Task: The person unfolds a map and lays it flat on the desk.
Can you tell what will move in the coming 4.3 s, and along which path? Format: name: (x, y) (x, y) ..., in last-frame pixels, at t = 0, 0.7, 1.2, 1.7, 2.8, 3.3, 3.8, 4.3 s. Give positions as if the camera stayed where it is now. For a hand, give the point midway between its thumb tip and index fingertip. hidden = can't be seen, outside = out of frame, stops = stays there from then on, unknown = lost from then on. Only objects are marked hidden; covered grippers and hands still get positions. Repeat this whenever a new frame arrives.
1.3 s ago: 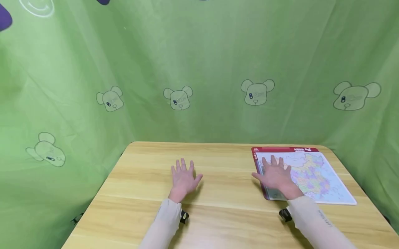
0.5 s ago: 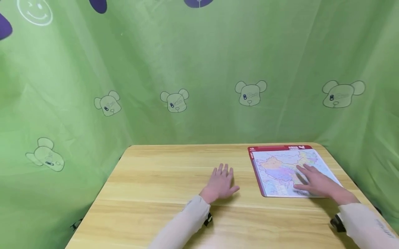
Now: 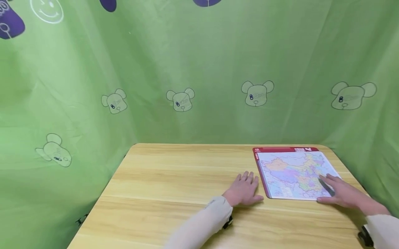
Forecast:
folding map with red border: (300, 172) (298, 172) (291, 172) (284, 172) (269, 174) (263, 173) (255, 173) (247, 173)
right hand: (326, 187) (330, 189) (330, 189) (322, 190) (309, 192) (304, 191) unknown

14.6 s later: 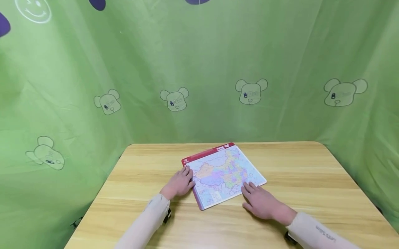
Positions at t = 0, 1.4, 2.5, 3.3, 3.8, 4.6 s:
left hand: (204, 175) (201, 172) (201, 185) (205, 191) (206, 192) (208, 195)
right hand: (251, 194) (244, 202) (254, 197) (257, 188) (258, 185) (259, 181)

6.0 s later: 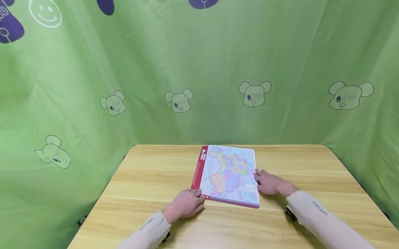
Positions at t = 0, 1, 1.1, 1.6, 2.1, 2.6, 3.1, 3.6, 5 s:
left hand: (215, 200) (217, 200) (216, 198) (216, 188) (214, 186) (214, 189) (215, 192) (214, 192) unknown
right hand: (264, 179) (264, 176) (264, 175) (263, 185) (265, 195) (267, 195) (268, 192) (268, 192) (251, 191)

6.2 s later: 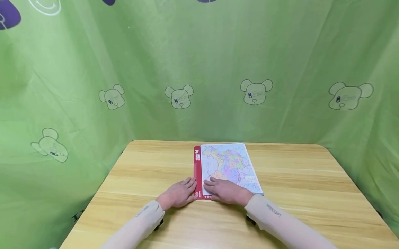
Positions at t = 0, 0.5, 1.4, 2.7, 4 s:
right hand: (216, 190) (214, 193) (215, 192) (220, 184) (240, 173)

